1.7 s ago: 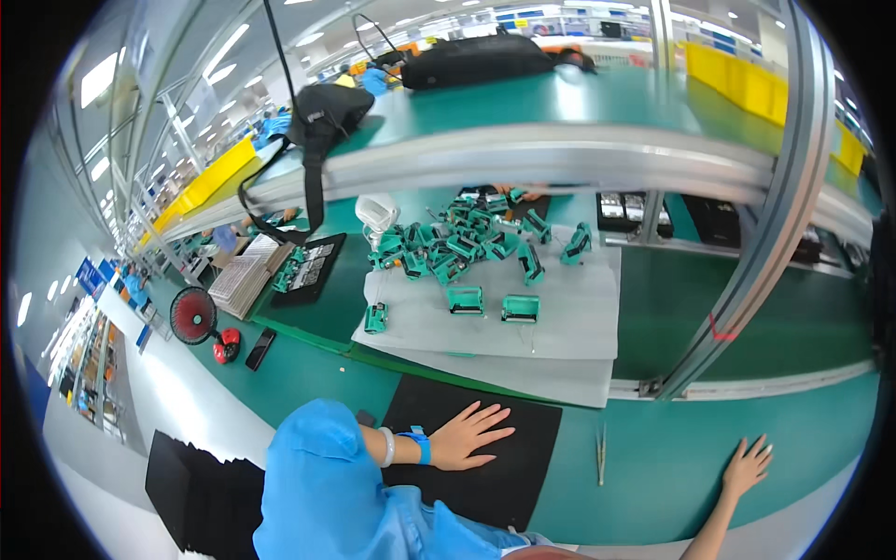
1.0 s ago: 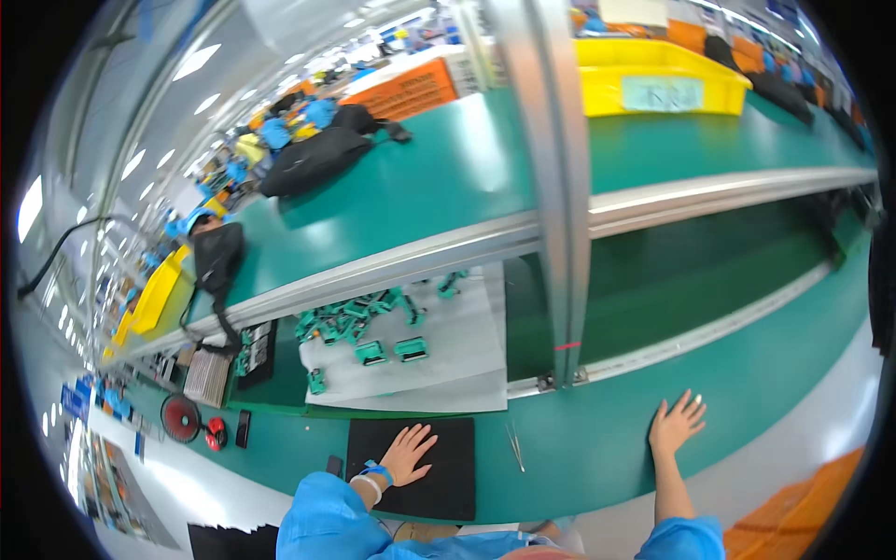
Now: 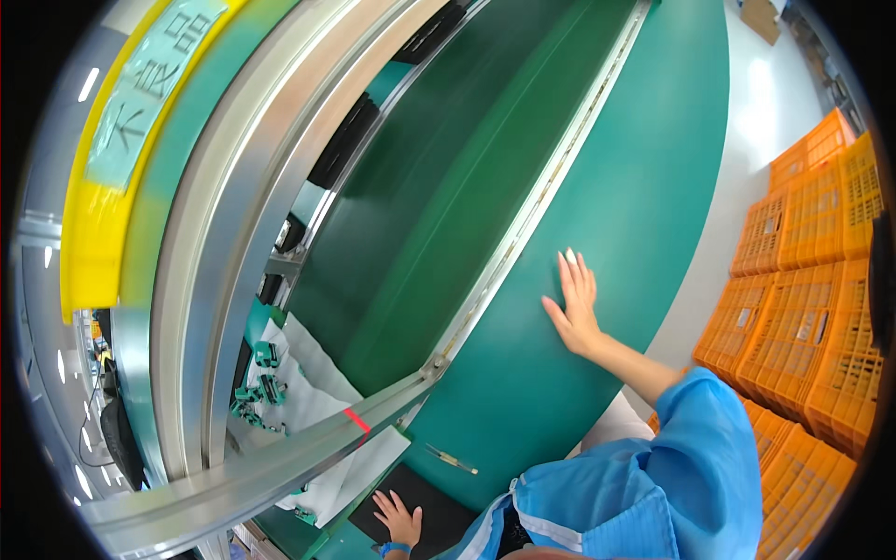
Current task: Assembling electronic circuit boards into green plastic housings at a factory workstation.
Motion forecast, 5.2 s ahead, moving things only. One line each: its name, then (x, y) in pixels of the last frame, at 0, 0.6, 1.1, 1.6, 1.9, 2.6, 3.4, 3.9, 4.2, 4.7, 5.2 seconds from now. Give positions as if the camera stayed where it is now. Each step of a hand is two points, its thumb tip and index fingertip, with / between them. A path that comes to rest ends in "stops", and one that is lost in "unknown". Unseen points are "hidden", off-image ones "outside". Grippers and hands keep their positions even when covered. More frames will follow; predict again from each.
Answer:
stack of black foam trays: hidden (470, 40) (470, 40) (547, 59) (543, 58) (532, 69) (505, 146) (538, 403) (506, 478) (493, 477) (520, 433)
circuit board with white label: hidden hidden (525, 82) (525, 87) (522, 91) (500, 104) (504, 177) (558, 448) (532, 524) (516, 513) (549, 481)
circuit board with white label: hidden hidden hidden hidden hidden hidden (525, 131) (573, 439) (525, 521) (540, 494) (573, 457)
circuit board with white label: hidden hidden hidden hidden hidden hidden (535, 104) (611, 386) (571, 483) (581, 453) (606, 421)
left hand: (423, 508)/(392, 492) (418, 494)/(384, 480) (415, 448)/(408, 436) (449, 419)/(454, 409) (454, 407)/(462, 399) (477, 397)/(487, 389) (481, 395)/(501, 384) (480, 444)/(497, 427) (466, 485)/(483, 468) (439, 511)/(442, 486) (437, 543)/(423, 526)
right hand: (545, 296)/(561, 254) (545, 66)/(568, 73) (616, 54)/(602, 63) (629, 19)/(620, 29) (615, 14)/(591, 28) (587, 21)/(581, 40) (564, 199)/(556, 194) (614, 438)/(620, 416) (607, 501)/(611, 476) (596, 505)/(584, 485) (555, 480)/(553, 466)

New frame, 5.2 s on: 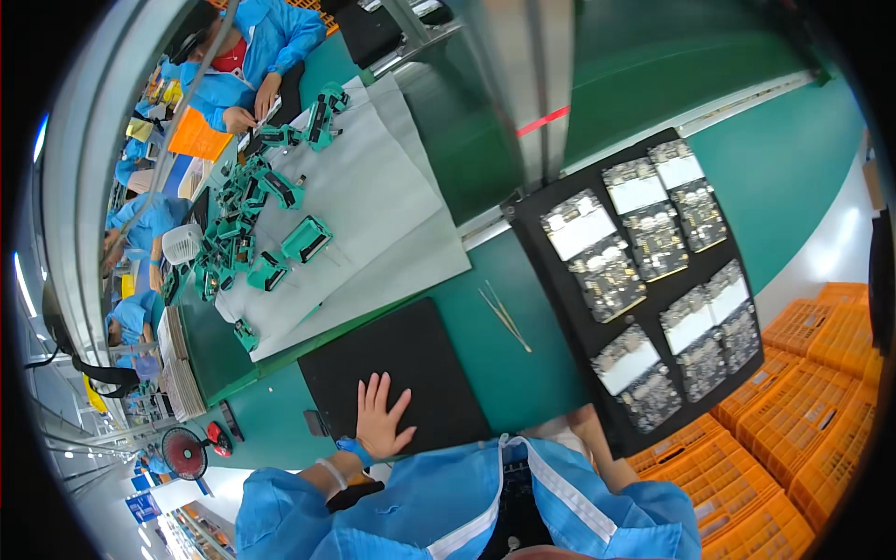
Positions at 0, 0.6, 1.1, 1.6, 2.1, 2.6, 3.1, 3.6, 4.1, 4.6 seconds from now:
stack of black foam trays: (641, 287) (626, 304) (626, 304) (626, 304) (626, 304) (626, 304) (626, 304) (626, 304) (624, 313) (608, 339)
circuit board with white label: (637, 378) (636, 358) (636, 358) (636, 358) (592, 361) (522, 442) (343, 423) (341, 432) (338, 441) (336, 424)
circuit board with white label: (696, 343) (687, 328) (687, 328) (687, 328) (640, 356) (599, 414) (381, 388) stops
circuit board with white label: (734, 316) (725, 299) (725, 299) (720, 292) (694, 347) (651, 414) (401, 387) (416, 393) stops
left hand: (414, 429)/(409, 392) (404, 427)/(405, 398) (393, 438)/(393, 416) (392, 541)/(416, 523) (550, 447)/(558, 422) (471, 505)/(487, 495) (341, 457)/(348, 458) (350, 470)/(339, 458) (337, 487)/(331, 475) (365, 477)/(347, 453)
right hand: (581, 408)/(582, 391) (517, 392)/(522, 378) (497, 479)/(502, 455) (694, 357)/(730, 328) (649, 410)/(702, 376) (581, 469)/(622, 436) (380, 436)/(392, 406) (552, 478)/(590, 491) (675, 410)/(668, 382) (496, 475)/(496, 459)

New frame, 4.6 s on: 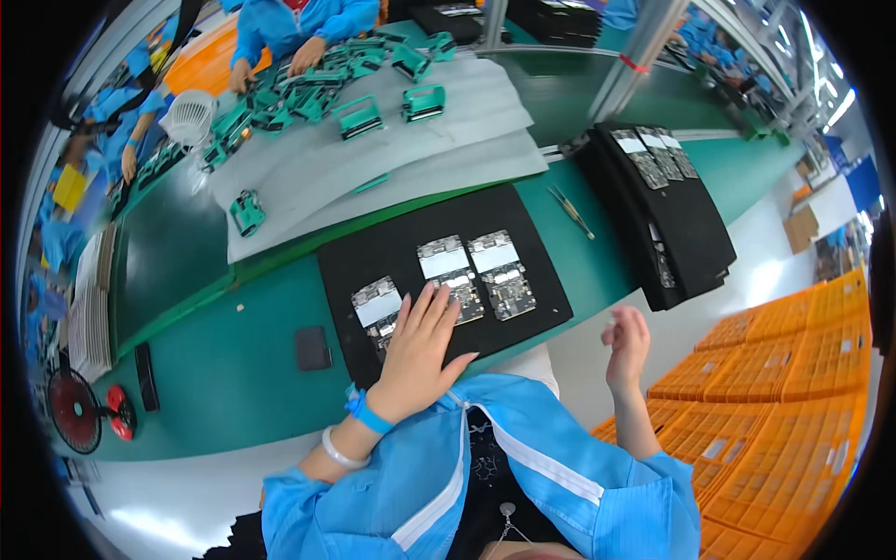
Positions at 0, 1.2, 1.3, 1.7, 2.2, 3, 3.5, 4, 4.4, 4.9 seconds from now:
circuit board with white label: (451, 279) (451, 279) (451, 279) (451, 279) (450, 302) (445, 300) (440, 313) stops
circuit board with white label: (501, 274) (491, 255) (491, 254) (489, 252) (490, 278) stops
left hand: (467, 354)/(451, 303) (502, 314)/(488, 266) (502, 313)/(487, 265) (501, 312)/(487, 260) (468, 352)/(442, 291) (459, 354)/(435, 302) (393, 375)/(364, 331) (387, 372)/(355, 335) (386, 372)/(359, 335) (391, 377)/(364, 333)
right hand: (626, 312)/(614, 302) (500, 268)/(494, 247) (499, 269)/(491, 247) (499, 270)/(488, 247) (478, 295)/(466, 269) (449, 311)/(435, 284) (412, 331)/(393, 308) (373, 333)/(358, 311) (374, 335)/(358, 312) (461, 255)/(456, 236)

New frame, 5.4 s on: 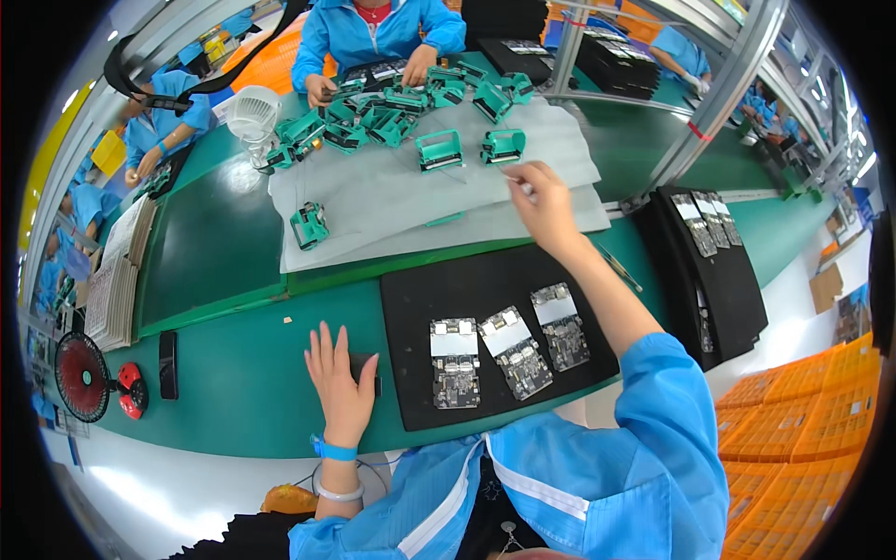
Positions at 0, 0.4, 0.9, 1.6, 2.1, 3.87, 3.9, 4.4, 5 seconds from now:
circuit board with white label: (455, 363) (455, 363) (455, 363) (457, 373) (440, 384) (459, 399) stops
small dark gray square pad: (365, 374) (365, 388) (371, 341) (460, 401) (414, 399) (468, 369) stops
green plastic housing: (440, 150) (436, 148) (444, 249) (502, 263) (445, 314) (447, 332) stops
left hand: (373, 365)/(349, 331) (368, 390)/(348, 366) (357, 331)/(372, 310) (468, 418)/(455, 406) (417, 407)/(411, 394) (452, 381)/(456, 369) stops
right hand: (512, 188)/(510, 174) (412, 158)/(428, 148) (475, 241)/(457, 240) (501, 288)/(489, 265) (447, 333)/(446, 315) (454, 344)/(457, 329) (454, 344)/(458, 328) (455, 342)/(458, 327) (450, 349)/(443, 312)

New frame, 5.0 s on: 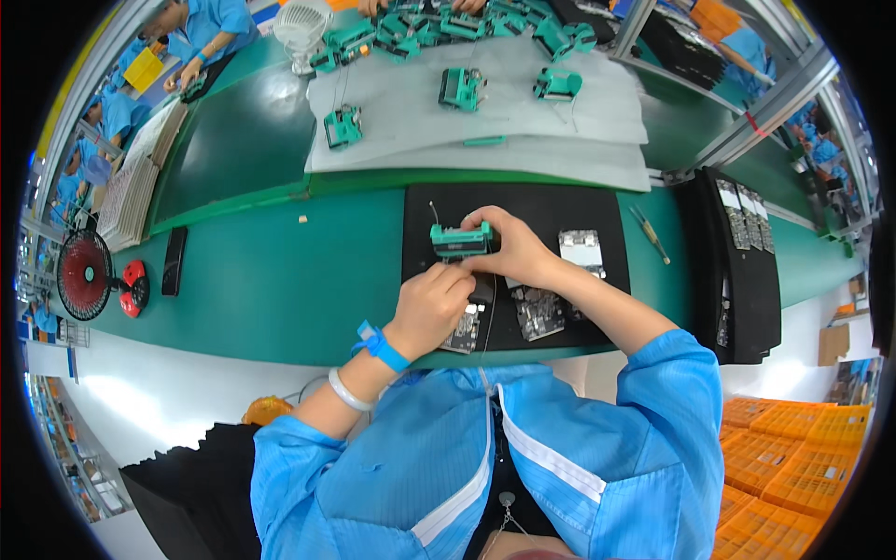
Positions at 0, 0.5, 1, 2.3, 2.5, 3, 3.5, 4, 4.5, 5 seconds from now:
circuit board with white label: (465, 319) (464, 284) stops
circuit board with white label: (536, 301) (536, 301) (536, 301) (536, 301) (535, 298) (530, 301) (526, 300) (523, 298) (515, 269) (515, 269)
small dark gray square pad: (480, 288) (462, 238) (515, 215) (557, 289) (556, 270) (556, 271) (556, 267) (559, 262) (543, 187) (608, 201)
green plastic housing: (462, 88) (458, 88) (547, 211) (526, 231) (524, 230) (525, 231) (524, 227) (522, 207) stops
green plastic housing: (557, 85) (557, 85) (557, 85) (557, 85) (557, 85) (557, 85) (557, 85) (557, 85) (598, 76) (612, 232)
left hand: (461, 294)/(469, 284) (462, 245)/(459, 222) (508, 208)/(523, 192) (537, 305)/(547, 284) (534, 285)/(547, 264) (539, 278)/(545, 266) (537, 277)/(543, 267) (543, 278)/(548, 264) (543, 180)/(553, 177) (594, 189)/(618, 191)
right hand: (466, 255)/(466, 216) (462, 104)/(461, 91) (566, 230)/(558, 168) (536, 243)/(547, 229) (536, 243)/(548, 227) (538, 240)/(551, 228) (542, 238)/(553, 223) (558, 170)/(558, 134) (623, 81)/(616, 82) (671, 231)/(639, 214)

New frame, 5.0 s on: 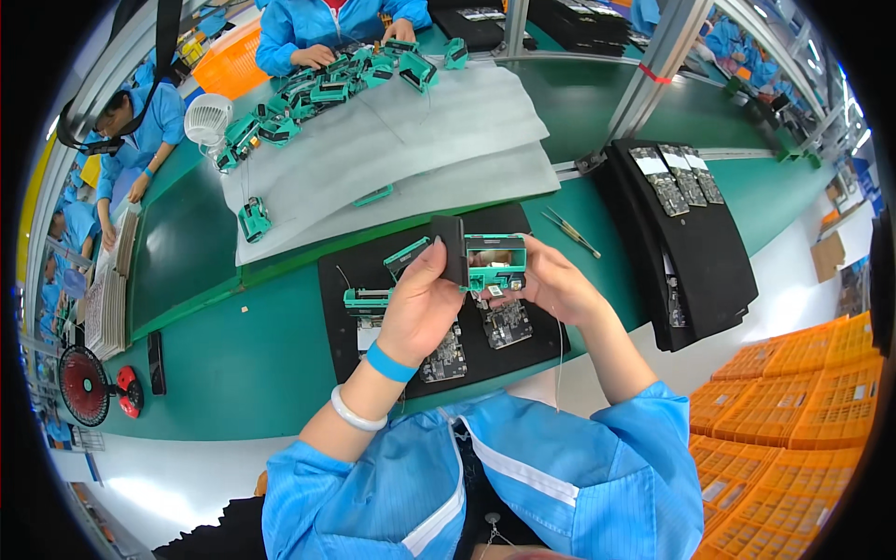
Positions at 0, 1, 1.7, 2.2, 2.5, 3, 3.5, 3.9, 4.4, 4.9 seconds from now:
circuit board with white label: (504, 315) (497, 301) (504, 297) (503, 300) (507, 317) (507, 319) (504, 317) (499, 298) stops
small dark gray square pad: (448, 249) (504, 356) (509, 352) (518, 329) (516, 296) (521, 292) (538, 280) (562, 275) (437, 302) (425, 243)
green plastic housing: (494, 263) (497, 250) (505, 246) (502, 252) (502, 254) (503, 254) (512, 239) (534, 230) (526, 221) (517, 214)
left hand: (430, 241)/(458, 234) (500, 362)/(485, 356) (507, 358)/(489, 352) (506, 341)/(510, 325) (498, 304)/(508, 288) (507, 298)/(511, 287) (522, 287)/(532, 278) (540, 285)/(552, 273) (441, 299)/(440, 264) (421, 248)/(429, 208)
right hand: (528, 258)/(495, 246) (504, 266)/(509, 248) (508, 263)/(516, 243) (511, 268)/(515, 249) (511, 271)/(514, 251) (508, 266)/(514, 248) (527, 250)/(531, 232) (544, 251)/(553, 222) (539, 244)/(548, 210) (527, 231)/(537, 194)

